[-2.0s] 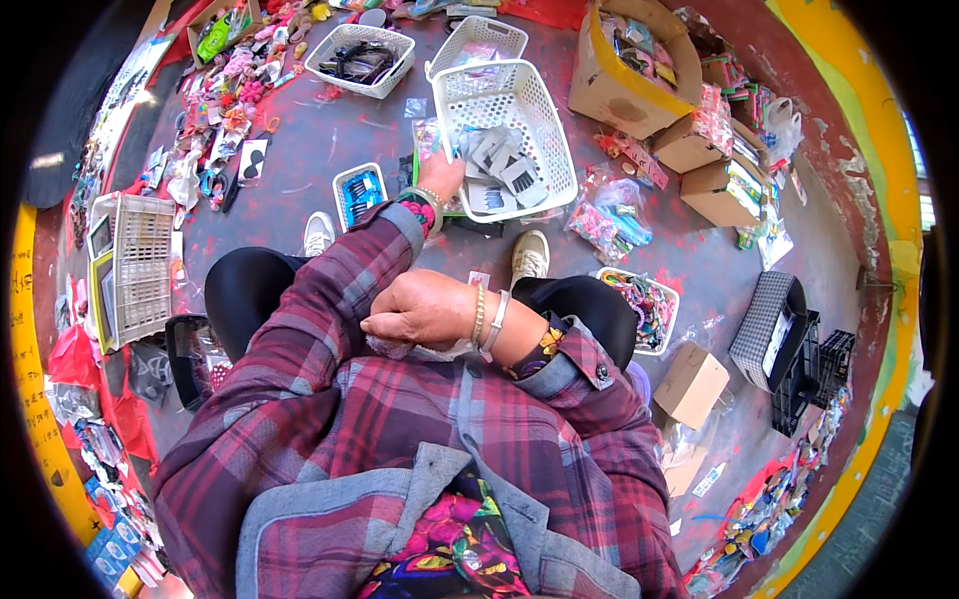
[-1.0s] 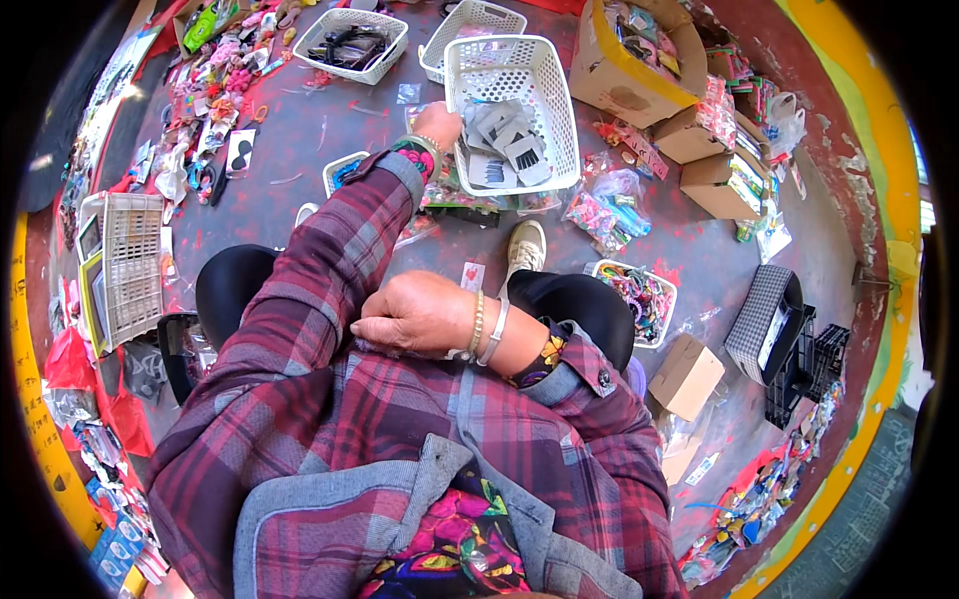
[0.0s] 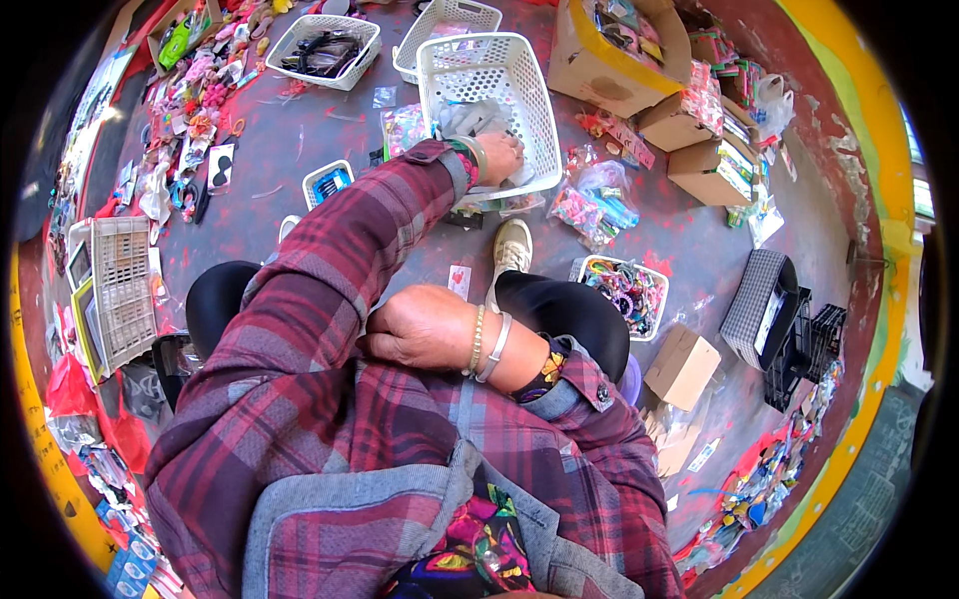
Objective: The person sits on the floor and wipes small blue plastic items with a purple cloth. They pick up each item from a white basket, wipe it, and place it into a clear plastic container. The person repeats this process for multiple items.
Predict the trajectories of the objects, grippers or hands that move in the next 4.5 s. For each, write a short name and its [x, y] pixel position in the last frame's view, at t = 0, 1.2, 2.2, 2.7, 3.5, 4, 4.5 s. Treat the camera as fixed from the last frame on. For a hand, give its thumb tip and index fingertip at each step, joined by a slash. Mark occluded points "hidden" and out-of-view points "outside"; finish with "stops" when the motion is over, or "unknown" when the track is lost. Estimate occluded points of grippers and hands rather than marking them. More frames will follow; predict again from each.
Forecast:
purple cloth: hidden [407, 181] [394, 225] [451, 162] [413, 180] [427, 200] [387, 210]
blue card of black hair clips: hidden [404, 168] [343, 140] [355, 168] [333, 140] [369, 146] [326, 226]
left hand: [503, 168]/[516, 160] [397, 171]/[422, 140] [323, 158]/[332, 116] [336, 157]/[358, 149] [294, 140]/[314, 120] [331, 147]/[349, 137] [324, 246]/[317, 238]
right hand: [371, 344]/[387, 342] [417, 173]/[417, 123] [389, 152]/[377, 155] [460, 127]/[455, 114] [419, 129]/[396, 129] [415, 143]/[411, 130] [383, 167]/[375, 167]

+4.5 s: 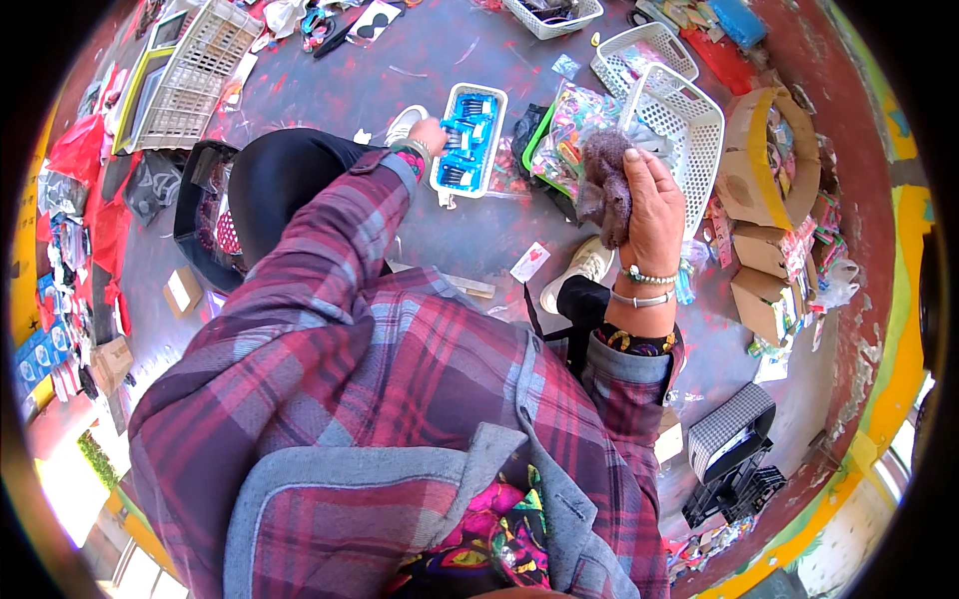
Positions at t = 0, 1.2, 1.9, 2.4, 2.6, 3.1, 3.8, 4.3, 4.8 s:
purple cloth: [605, 183] hidden hidden [553, 221] [600, 229] [667, 148] [661, 154] [675, 205] [669, 156]
blue card of black hair clips: hidden hidden hidden [680, 163] [664, 140] [653, 158] [633, 190] [658, 150] [647, 134]
left hand: [440, 154]/[437, 143] [560, 100]/[559, 98] [637, 179]/[650, 179] [679, 152]/[683, 159] [655, 115]/[667, 123] [645, 170]/[668, 166] [639, 193]/[674, 178] [631, 151]/[673, 136] [628, 107]/[646, 131]
right hand: [633, 152]/[618, 144] [515, 255]/[518, 254] [526, 263]/[530, 263] [539, 252]/[539, 248] [619, 229]/[596, 226] [672, 176]/[686, 146] [679, 159]/[690, 141] [723, 171]/[697, 149] [666, 170]/[679, 150]

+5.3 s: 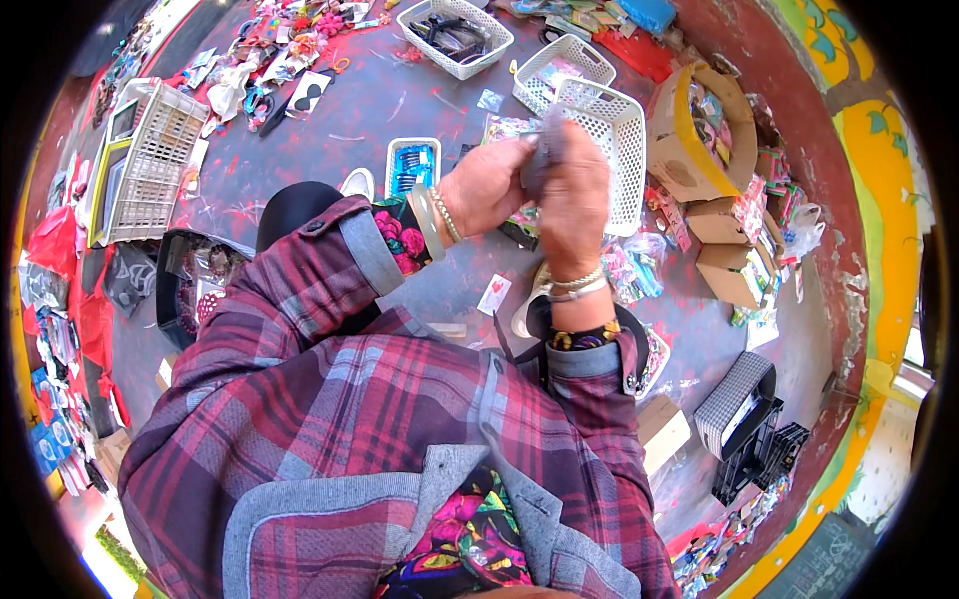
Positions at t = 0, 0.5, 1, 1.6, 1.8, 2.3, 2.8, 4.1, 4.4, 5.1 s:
purple cloth: [542, 154] [567, 179] [535, 176] [524, 195] [523, 199] [516, 203] [469, 291] [489, 247] [612, 197] [521, 139]
blue card of black hair clips: [539, 135] [529, 126] [410, 173] [405, 184] [407, 184] [407, 184] hidden hidden hidden hidden
blue card of black hair clips: hidden hidden hidden hidden hidden hidden hidden [599, 169] [539, 148] [512, 169]
left hand: [525, 139]/[554, 140] [489, 109]/[523, 113] [404, 183]/[403, 178] [410, 204]/[406, 199] [423, 207]/[409, 200] [422, 231]/[422, 208] [488, 139]/[490, 131] [593, 144]/[597, 147] [528, 133]/[546, 132] [523, 156]/[547, 145]
right hand: [569, 167]/[582, 127] [582, 174]/[583, 146] [552, 177]/[544, 150] [545, 204]/[535, 176] [544, 209]/[533, 180] [535, 211]/[523, 185] [488, 300]/[479, 295] [509, 253]/[490, 239] [627, 195]/[623, 161] [541, 169]/[541, 130]

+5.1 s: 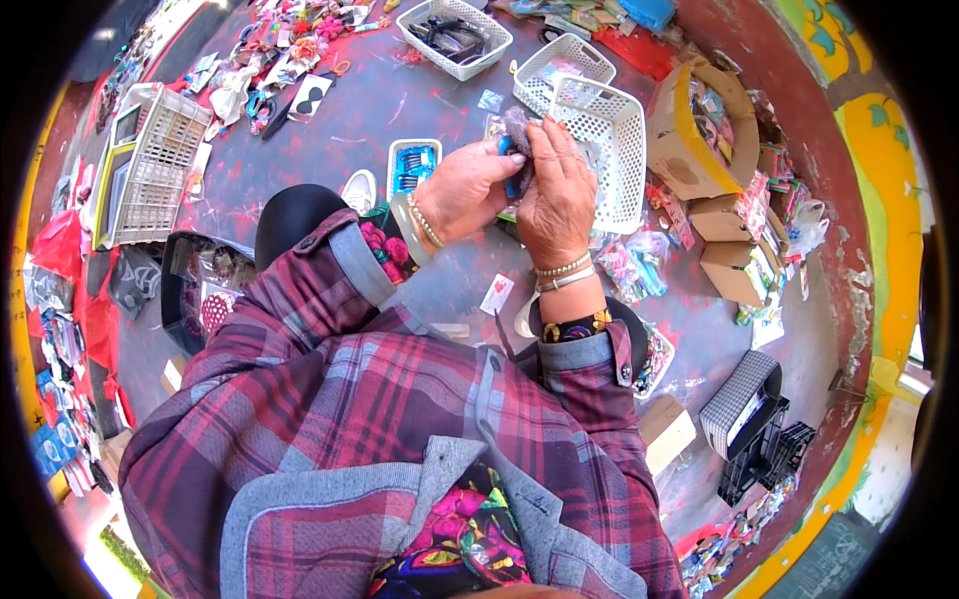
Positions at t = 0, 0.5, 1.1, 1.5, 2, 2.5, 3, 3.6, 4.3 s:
purple cloth: [518, 138] [550, 150] [564, 183] [555, 200] [605, 165] [569, 179] [531, 184] [503, 208] [502, 214]
blue card of black hair clips: [509, 168] [512, 141] [513, 124] [534, 142] [503, 140] [504, 152] [403, 176] [412, 174] [419, 180]
left hand: [520, 154]/[544, 143] [499, 138]/[522, 125] [493, 128]/[520, 110] [500, 132]/[511, 126] [490, 126]/[519, 116] [482, 151]/[513, 130] [393, 174]/[401, 169] [404, 181]/[409, 185] [401, 188]/[408, 190]
right hand: [539, 168]/[538, 128] [568, 162]/[572, 131] [573, 164]/[571, 147] [560, 156]/[563, 136] [605, 159]/[604, 128] [581, 171]/[582, 142] [543, 183]/[536, 154] [516, 203]/[504, 181] [515, 206]/[501, 186]

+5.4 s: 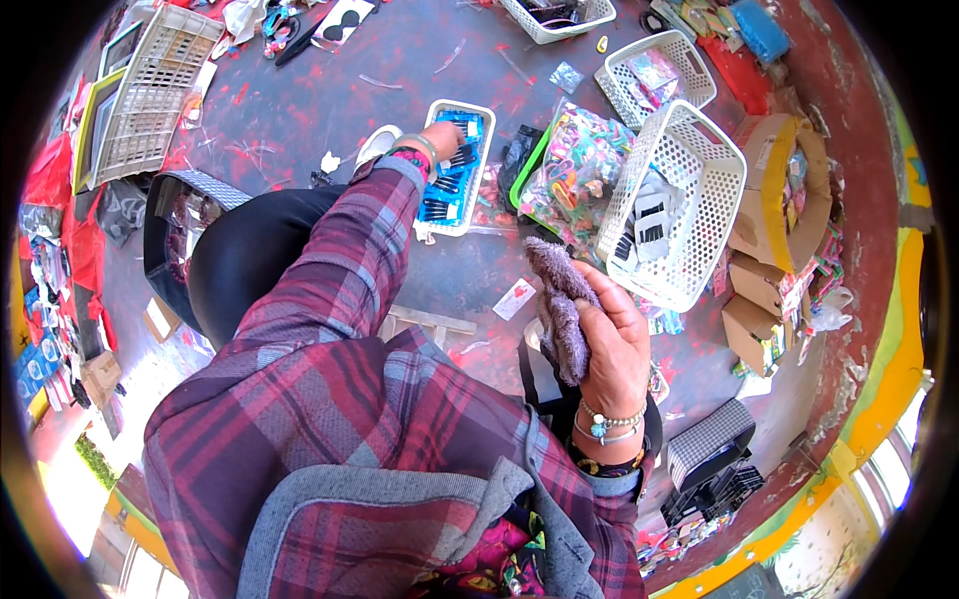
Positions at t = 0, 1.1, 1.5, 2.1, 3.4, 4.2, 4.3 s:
purple cloth: [562, 304] [510, 329] [524, 338] [548, 347] [684, 303] [743, 313] [625, 273]
blue card of black hair clips: [652, 225] [652, 225] [672, 228] [704, 234] [674, 288] [646, 240] [612, 215]
left hand: [448, 149]/[461, 143] [599, 120]/[608, 110] [629, 225]/[659, 234] [682, 233]/[687, 231] [642, 304]/[685, 264] [633, 202]/[667, 220] [636, 245]/[651, 243]
right hand: [581, 302]/[569, 263] [534, 340]/[518, 317] [542, 354]/[528, 340] [569, 365]/[552, 331] [727, 278]/[709, 240] [739, 321]/[768, 284] [661, 289]/[697, 252]

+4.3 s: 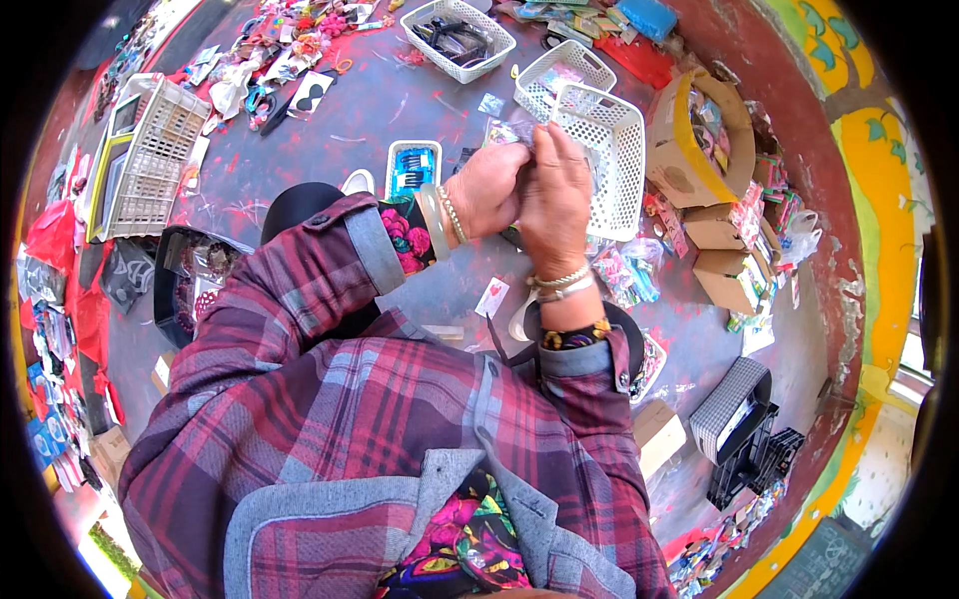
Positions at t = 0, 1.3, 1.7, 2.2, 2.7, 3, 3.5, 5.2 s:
purple cloth: [524, 165] [524, 214] [518, 224] [520, 229] [471, 260] [481, 282] [476, 285] [515, 143]
blue card of black hair clips: [517, 154] [413, 161] [418, 163] [414, 164] hidden hidden hidden hidden
blue card of black hair clips: hidden [573, 177] [573, 177] [573, 177] [573, 177] hidden hidden [504, 203]
left hand: [536, 158]/[553, 162] [405, 161]/[403, 156] [412, 158]/[407, 152] [428, 185]/[422, 169] [496, 114]/[498, 102] [570, 179]/[589, 174] [566, 187]/[590, 181] [509, 215]/[521, 208]
right hand: [555, 169]/[564, 133] [534, 211]/[525, 188] [532, 228]/[521, 204] [532, 234]/[520, 209] [498, 271]/[481, 254] [501, 293]/[487, 280] [499, 298]/[483, 288] [540, 176]/[539, 135]

